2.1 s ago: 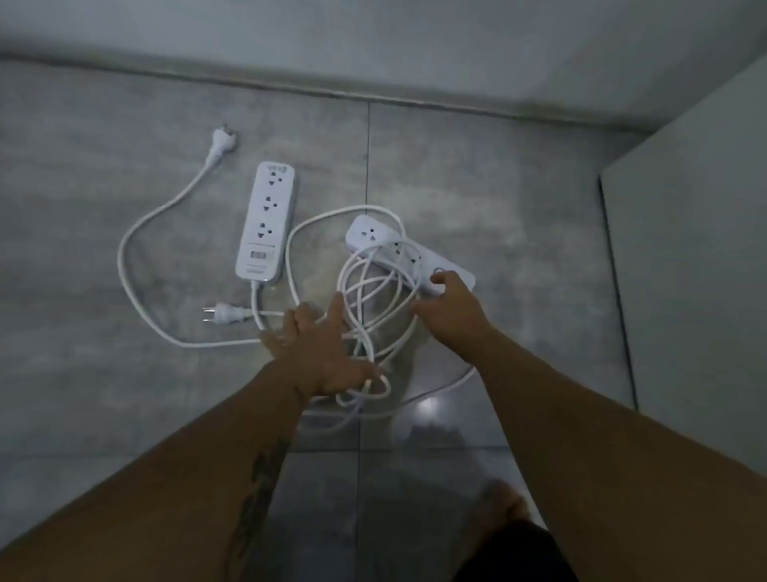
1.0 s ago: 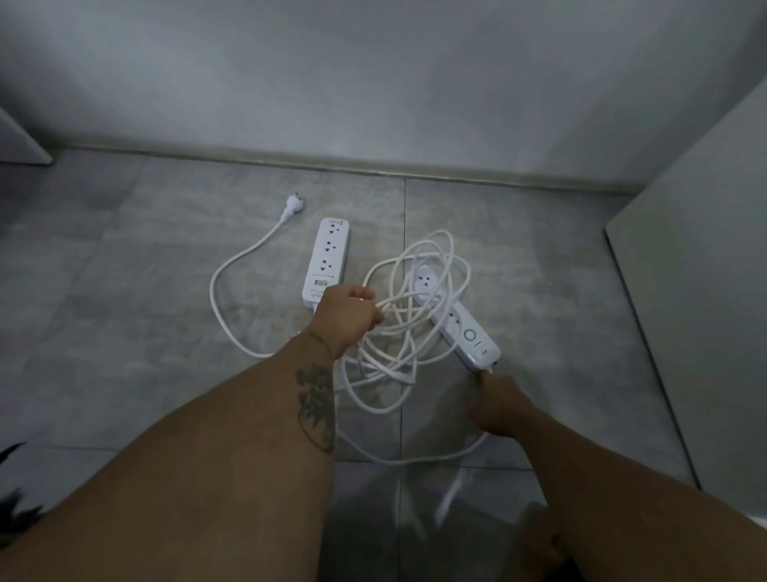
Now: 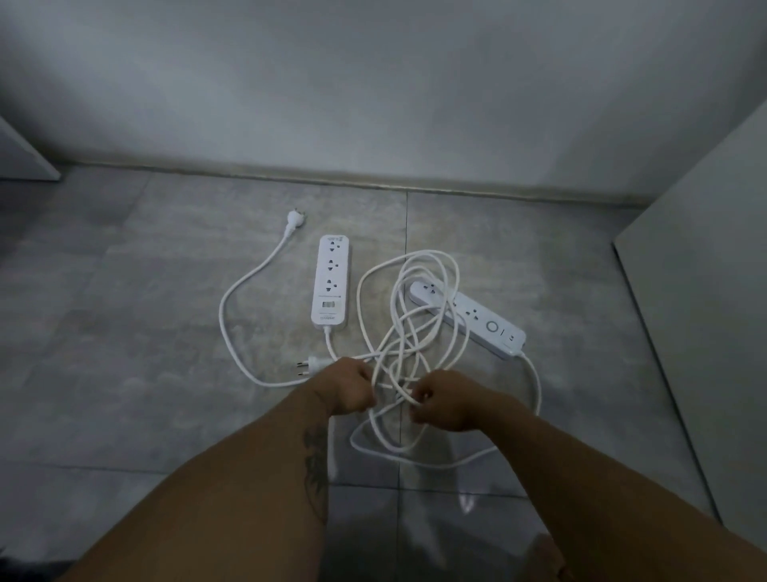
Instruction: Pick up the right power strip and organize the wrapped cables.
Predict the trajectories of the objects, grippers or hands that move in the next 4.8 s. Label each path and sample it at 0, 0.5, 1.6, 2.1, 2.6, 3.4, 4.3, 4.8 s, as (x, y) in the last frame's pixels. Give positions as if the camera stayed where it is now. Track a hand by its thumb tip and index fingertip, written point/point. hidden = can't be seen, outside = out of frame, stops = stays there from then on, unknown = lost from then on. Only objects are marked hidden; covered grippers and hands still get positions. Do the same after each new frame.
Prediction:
white power strip with round button: (469, 317) (469, 317) (579, 203) (439, 147) (313, 265) (508, 391) (472, 314) (155, 379)
white power strip with printed label: (331, 280) (346, 298) (343, 311) stops
tangled white power cords: (407, 338) (427, 347) (424, 350) (424, 350) (434, 377) (425, 376) (436, 381) (475, 364)
left hand: (368, 401)/(372, 398) (353, 361)/(355, 357) (388, 293)/(405, 288) (410, 128)/(402, 132) (287, 249)/(311, 262) (495, 233)/(505, 266) outside (325, 11)/(334, 31)
right hand: (412, 414)/(419, 415) (511, 372)/(514, 379) (559, 278)/(585, 267) (494, 288)/(510, 252) (578, 137)/(539, 148) outside/(528, 42) (504, 287)/(495, 303) (567, 236)/(547, 244)

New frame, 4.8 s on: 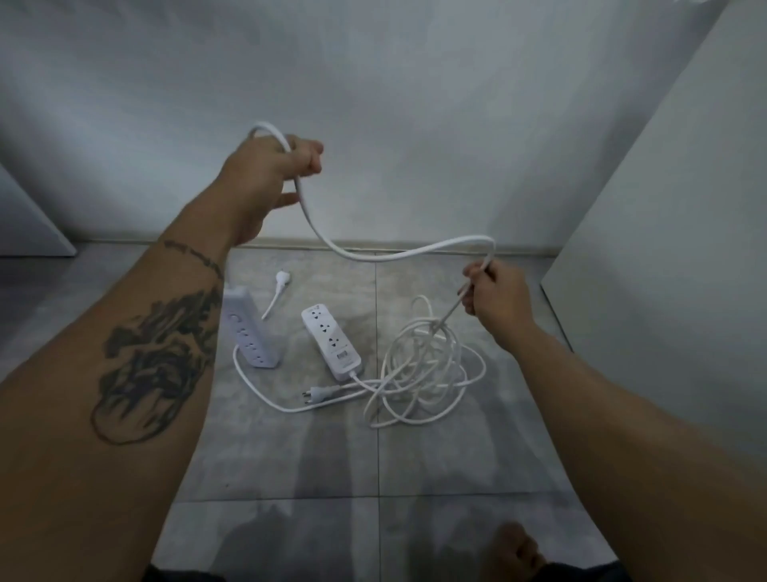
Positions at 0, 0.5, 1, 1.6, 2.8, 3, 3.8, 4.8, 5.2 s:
white power strip with round button: (248, 328) (222, 330) (276, 357) (301, 328) stops
tangled white power cords: (424, 366) (438, 359) (435, 362) (426, 367) (402, 309) (412, 320) (447, 319) (434, 312) (420, 320)
left hand: (315, 158)/(320, 169) (255, 271)/(259, 279) (263, 322)/(275, 316) (406, 328)/(406, 318) (406, 173)/(409, 198) (384, 152)/(390, 180) (284, 182)/(300, 199) (399, 334)/(398, 341) (384, 335)/(382, 343)
right hand: (477, 273)/(463, 279) (448, 243)/(441, 256) (431, 276)/(429, 285) (407, 269)/(409, 277) (412, 294)/(419, 315) (433, 309)/(435, 328) (467, 304)/(464, 315) (461, 302)/(456, 305) (465, 354)/(451, 329)

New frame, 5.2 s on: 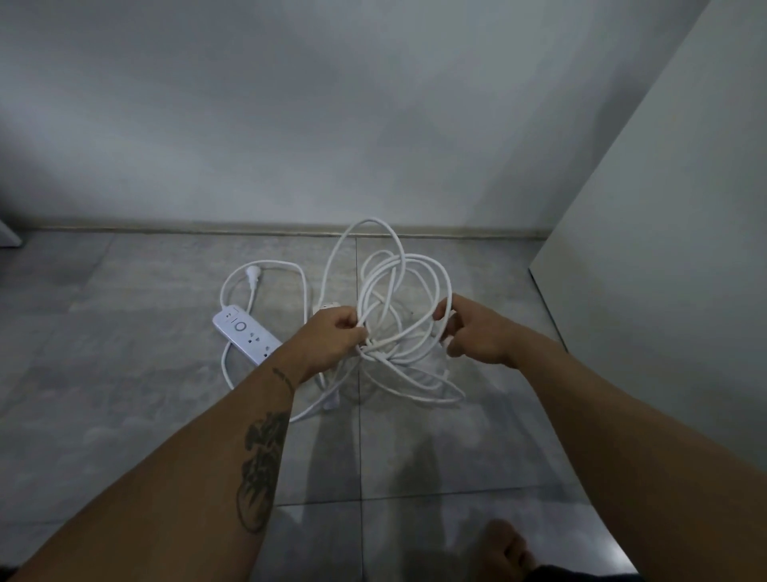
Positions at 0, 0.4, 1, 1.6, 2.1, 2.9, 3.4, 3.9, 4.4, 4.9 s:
tangled white power cords: (403, 312) (388, 304) (394, 304) (376, 304) (383, 329) (390, 348) (392, 342) (394, 357) (397, 366) (367, 395)
left hand: (363, 331)/(360, 340) (359, 328)/(353, 334) (362, 319)/(350, 327) (355, 318)/(349, 324) (358, 336)/(359, 343) (368, 334)/(370, 344) (359, 334)/(352, 338) (354, 333)/(352, 341) (357, 334)/(354, 343) (320, 387)/(329, 374)
right hand: (451, 350)/(435, 323) (437, 307)/(435, 309) (479, 280)/(468, 271) (393, 302)/(393, 316) (390, 331)/(384, 330) (396, 326)/(387, 313) (426, 299)/(432, 307) (468, 312)/(466, 321) (413, 332)/(412, 341) (448, 261)/(444, 272)

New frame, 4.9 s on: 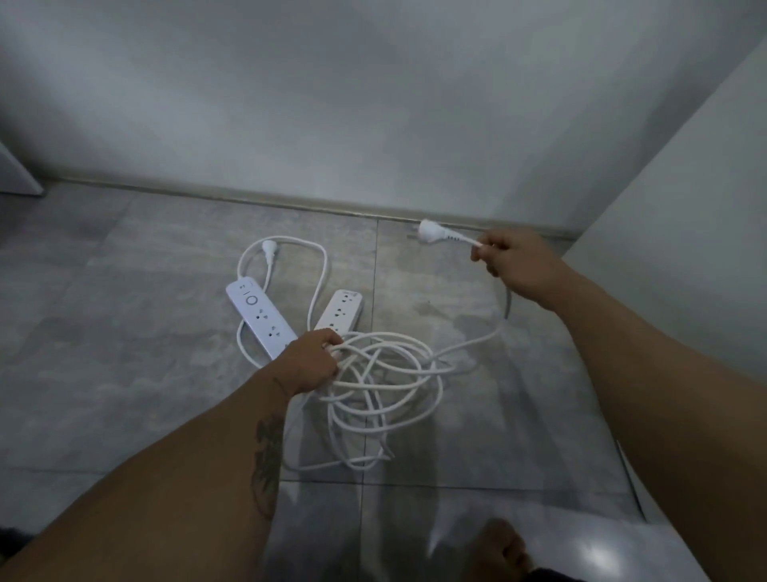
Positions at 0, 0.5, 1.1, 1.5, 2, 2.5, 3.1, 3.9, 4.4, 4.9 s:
tangled white power cords: (381, 382) (395, 378) (402, 360) (400, 376) (393, 360) (392, 331) (401, 348) (396, 336) (394, 317) (390, 317)
left hand: (333, 368)/(342, 355) (376, 321)/(370, 353) (380, 311)/(382, 326) (408, 331)/(387, 347) (387, 326)/(383, 329) (353, 328)/(351, 334) (370, 319)/(367, 331) (358, 282)/(359, 310) (379, 259)/(372, 287) (369, 264)/(361, 292)
right hand: (480, 251)/(474, 263) (493, 260)/(496, 261) (488, 277)/(488, 275) (472, 308)/(468, 308) (431, 315)/(427, 326) (431, 315)/(441, 320) (456, 292)/(437, 301) (516, 199)/(519, 217) (479, 313)/(463, 315) (466, 228)/(457, 239)

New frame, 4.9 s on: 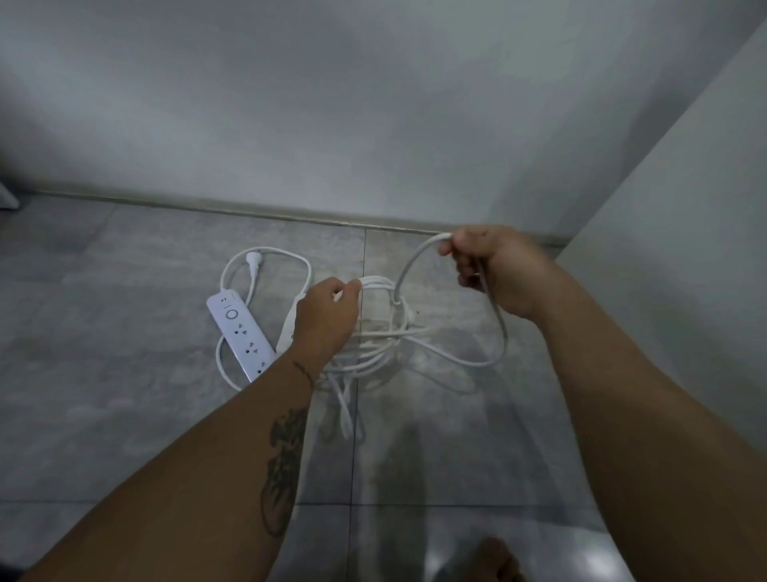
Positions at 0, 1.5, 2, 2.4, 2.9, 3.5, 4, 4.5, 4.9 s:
tangled white power cords: (375, 332) (357, 351) (358, 348) (373, 377) (355, 354) (368, 378) (348, 358) (372, 381) (373, 372)
left hand: (354, 277)/(346, 307) (333, 325)/(342, 308) (337, 312)/(326, 303) (348, 333)/(363, 332) (323, 367)/(320, 372) (391, 346)/(412, 345) (393, 231)/(393, 227) (385, 323)/(392, 297) (389, 291)/(388, 305)
right hand: (451, 240)/(442, 252) (383, 382)/(376, 350) (337, 406)/(349, 420) (405, 306)/(391, 322) (552, 207)/(548, 211) (498, 169)/(496, 196) (459, 285)/(453, 272) (442, 230)/(428, 241) (482, 216)/(462, 221)

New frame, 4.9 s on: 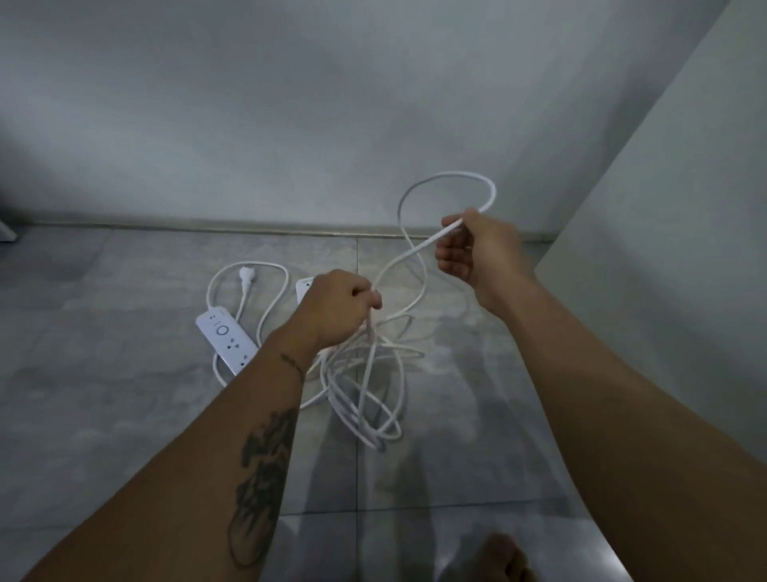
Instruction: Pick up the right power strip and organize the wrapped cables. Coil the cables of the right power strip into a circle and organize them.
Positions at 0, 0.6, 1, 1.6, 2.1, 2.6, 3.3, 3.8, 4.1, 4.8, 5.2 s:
white power strip with round button: (230, 342) (230, 342) (230, 342) (230, 342) (230, 342) (246, 330) hidden hidden hidden hidden hidden
tangled white power cords: (366, 378) (370, 373) (380, 364) (367, 380) (365, 380) (358, 387) (350, 418) stops
left hand: (378, 298)/(377, 312) (372, 212)/(378, 231) (386, 361)/(375, 323) (313, 375)/(315, 366) (299, 387)/(301, 373) (255, 181)/(261, 212) outside (286, 41)/(317, 62) (247, 56)/(276, 55) outside outside
right hand: (462, 220)/(442, 227) (384, 295)/(379, 306) (513, 255)/(503, 244) (560, 124)/(543, 95) (460, 254)/(454, 243) (440, 316)/(434, 322) (340, 120)/(339, 120) (360, 109)/(369, 96) (396, 6)/(381, 34) (369, 270)/(383, 227) (332, 234)/(325, 268)

